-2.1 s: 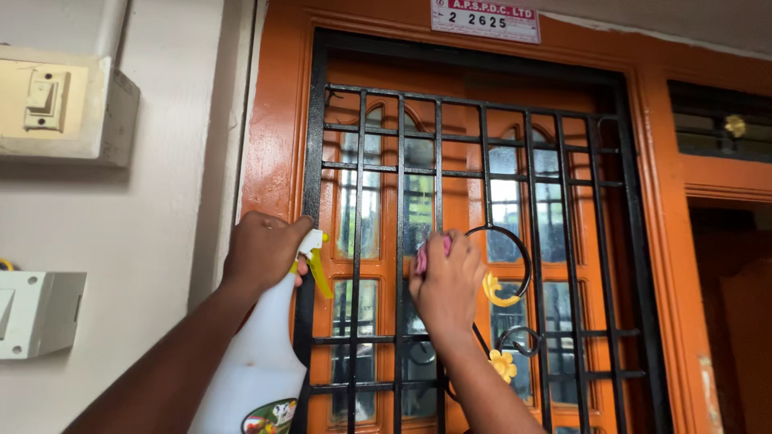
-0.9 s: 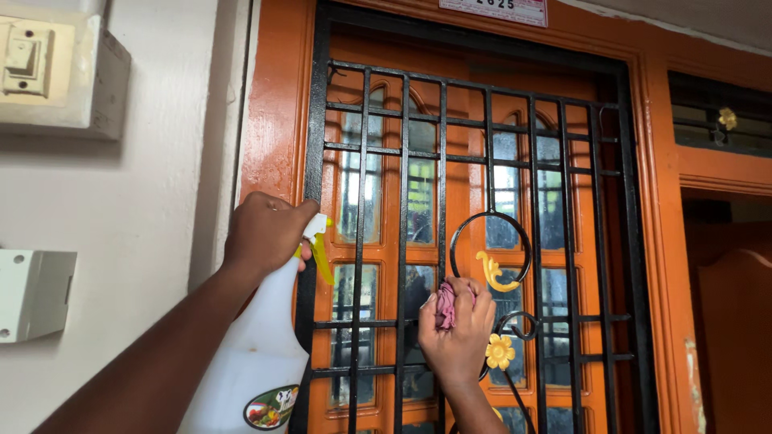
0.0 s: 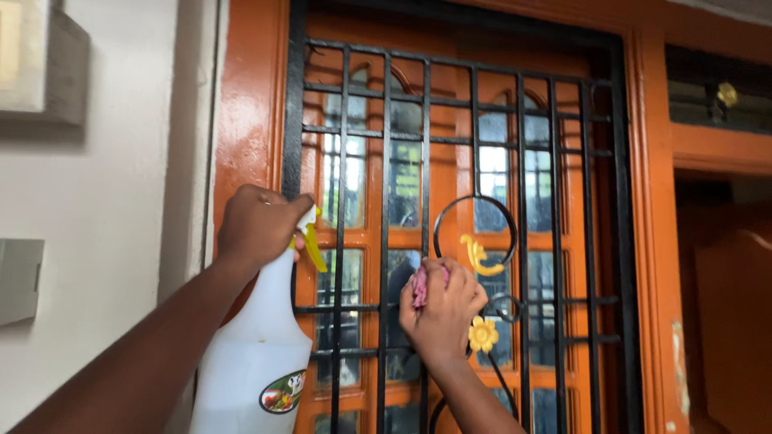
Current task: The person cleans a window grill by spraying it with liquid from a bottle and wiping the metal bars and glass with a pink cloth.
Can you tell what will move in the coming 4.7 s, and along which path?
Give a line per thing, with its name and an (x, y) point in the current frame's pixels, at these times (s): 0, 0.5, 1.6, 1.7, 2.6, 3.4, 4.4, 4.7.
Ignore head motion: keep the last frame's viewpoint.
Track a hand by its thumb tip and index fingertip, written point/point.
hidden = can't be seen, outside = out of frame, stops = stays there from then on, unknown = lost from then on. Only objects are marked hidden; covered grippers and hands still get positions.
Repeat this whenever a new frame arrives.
pink cloth: (426, 285) (417, 140) (429, 274) (426, 239) (472, 155) (490, 187) (516, 230) (520, 270)
left hand: (310, 200)/(302, 233) (309, 197)/(302, 227) (305, 203)/(288, 225) (304, 203)/(291, 230) (306, 201)/(299, 230) (306, 198)/(298, 229) (304, 199)/(297, 220) (328, 200)/(321, 222)
right hand: (414, 281)/(431, 258) (407, 149)/(426, 134) (420, 275)/(434, 247) (416, 238)/(430, 213) (460, 165)/(473, 129) (473, 186)/(498, 171) (499, 234)/(515, 217) (508, 267)/(524, 251)

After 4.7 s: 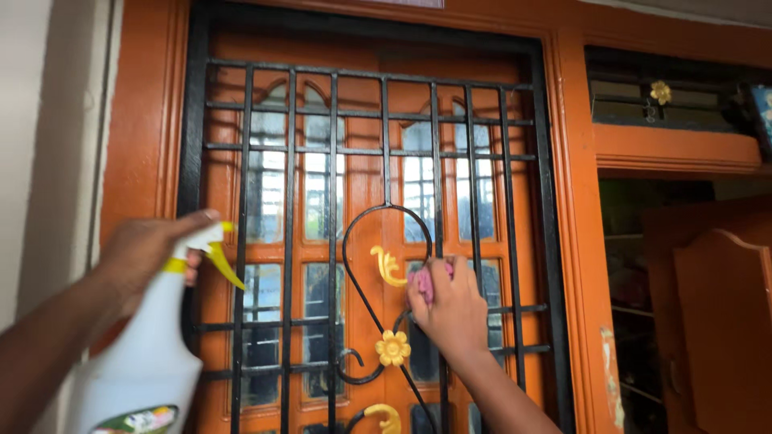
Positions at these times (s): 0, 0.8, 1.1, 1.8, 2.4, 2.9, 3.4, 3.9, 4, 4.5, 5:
white spray bottle with yellow trigger: (145, 357) (298, 344) (287, 353) (288, 350) (288, 354) (288, 353) (289, 356) (288, 355) (288, 354) (288, 356) (292, 342)
pink cloth: (426, 282) (429, 159) (442, 204) (433, 258) (432, 190) (420, 191) (441, 242) (439, 223) (438, 187) (442, 216) (444, 299)
left hand: (214, 218)/(215, 240) (339, 245)/(331, 242) (337, 249)/(334, 245) (333, 246)/(330, 253) (334, 246)/(330, 252) (336, 248)/(331, 254) (334, 250)/(329, 255) (334, 248)/(330, 254) (333, 249)/(327, 255) (333, 249)/(330, 254) (324, 225)/(327, 227)
right hand: (413, 279)/(430, 263) (415, 155)/(437, 142) (433, 194)/(450, 185) (426, 260)/(445, 250) (413, 189)/(441, 162) (404, 198)/(408, 180) (439, 241)/(456, 218) (418, 228)/(437, 196) (419, 192)/(440, 159) (423, 214)/(449, 188) (427, 300)/(455, 274)

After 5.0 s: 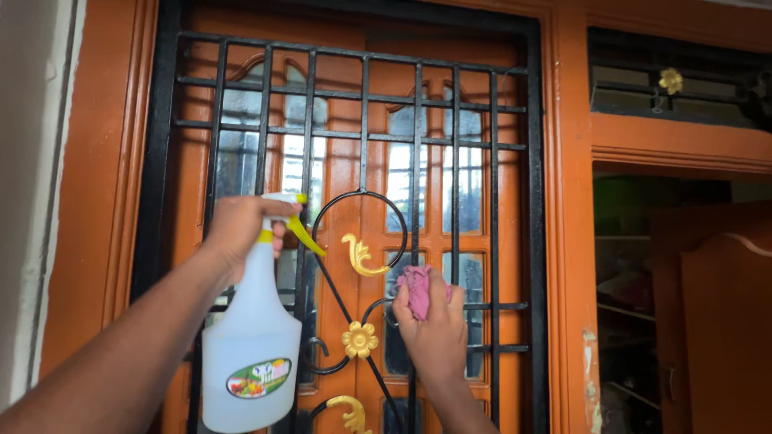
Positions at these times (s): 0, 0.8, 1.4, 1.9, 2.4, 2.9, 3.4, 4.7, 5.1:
white spray bottle with yellow trigger: (253, 325) (346, 362) (399, 363) (399, 358) (397, 341) stops
pink cloth: (419, 291) (420, 290) (439, 271) (455, 194) (368, 186) (406, 203) (329, 185) (369, 181) (375, 190)
left hand: (295, 209)/(299, 212) (389, 246)/(369, 238) (413, 264)/(377, 249) (417, 279)/(398, 244) (361, 217)/(382, 159) (393, 228)/(418, 168) (322, 191)/(321, 162) (336, 159)/(285, 133) (369, 188)/(349, 163)
right hand: (401, 291)/(432, 266) (403, 291)/(433, 268) (418, 265)/(457, 254) (441, 182)/(476, 177) (352, 208)/(361, 180) (390, 232)/(419, 185) (316, 210)/(334, 172) (405, 157)/(426, 153) (403, 199)/(395, 181)

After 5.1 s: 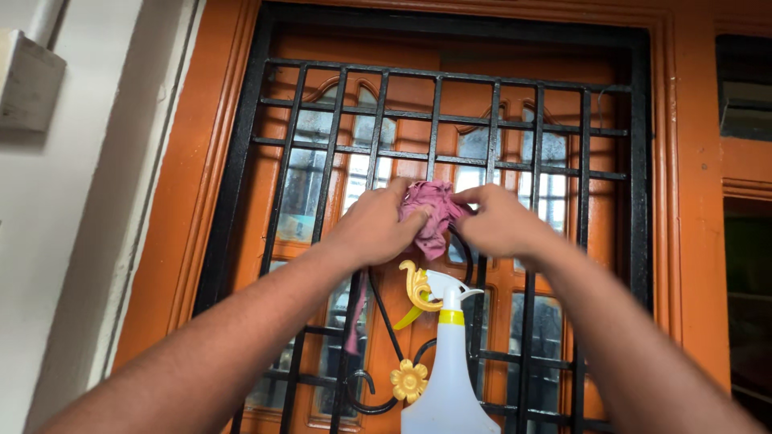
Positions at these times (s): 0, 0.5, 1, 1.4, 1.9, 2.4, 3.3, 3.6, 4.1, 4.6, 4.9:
pink cloth: (432, 215) (431, 224) (434, 218) (399, 231) (427, 217) (418, 212) (423, 230) (395, 240) (412, 221) (407, 222) (413, 201)
left hand: (425, 212)/(407, 185) (452, 193)/(411, 200) (437, 212)/(414, 205) (400, 233)/(382, 219) (429, 211)/(417, 198) (417, 220)/(402, 218) (424, 174)/(409, 183) (453, 214)/(411, 203) (419, 232)/(408, 212) (408, 247)/(412, 196) (414, 161)/(409, 166)
right hand: (463, 227)/(455, 206) (434, 239)/(444, 223) (440, 236)/(450, 201) (418, 225)/(407, 214) (435, 228)/(455, 207) (428, 215)/(422, 184) (477, 205)/(494, 197) (475, 203)/(490, 226) (484, 206)/(494, 240) stops

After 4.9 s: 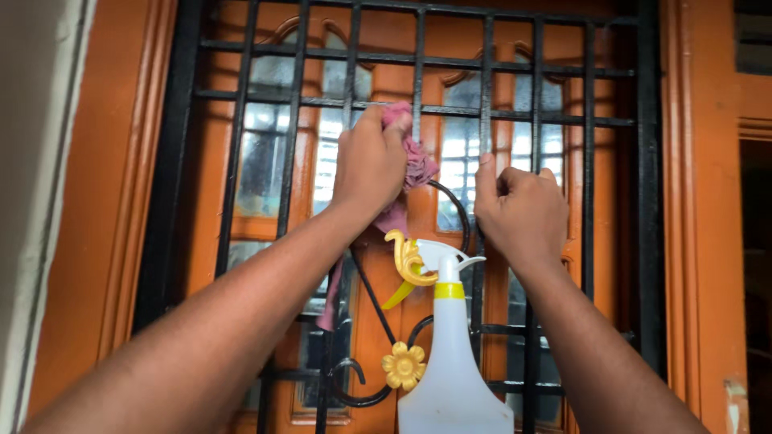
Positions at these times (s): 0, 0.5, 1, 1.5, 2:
pink cloth: (404, 163) (394, 190) (397, 182) (388, 197) (397, 188)
left hand: (404, 113)/(396, 122) (386, 201)/(374, 175) (399, 194)/(388, 174) (389, 205)/(372, 188) (393, 198)/(383, 188)

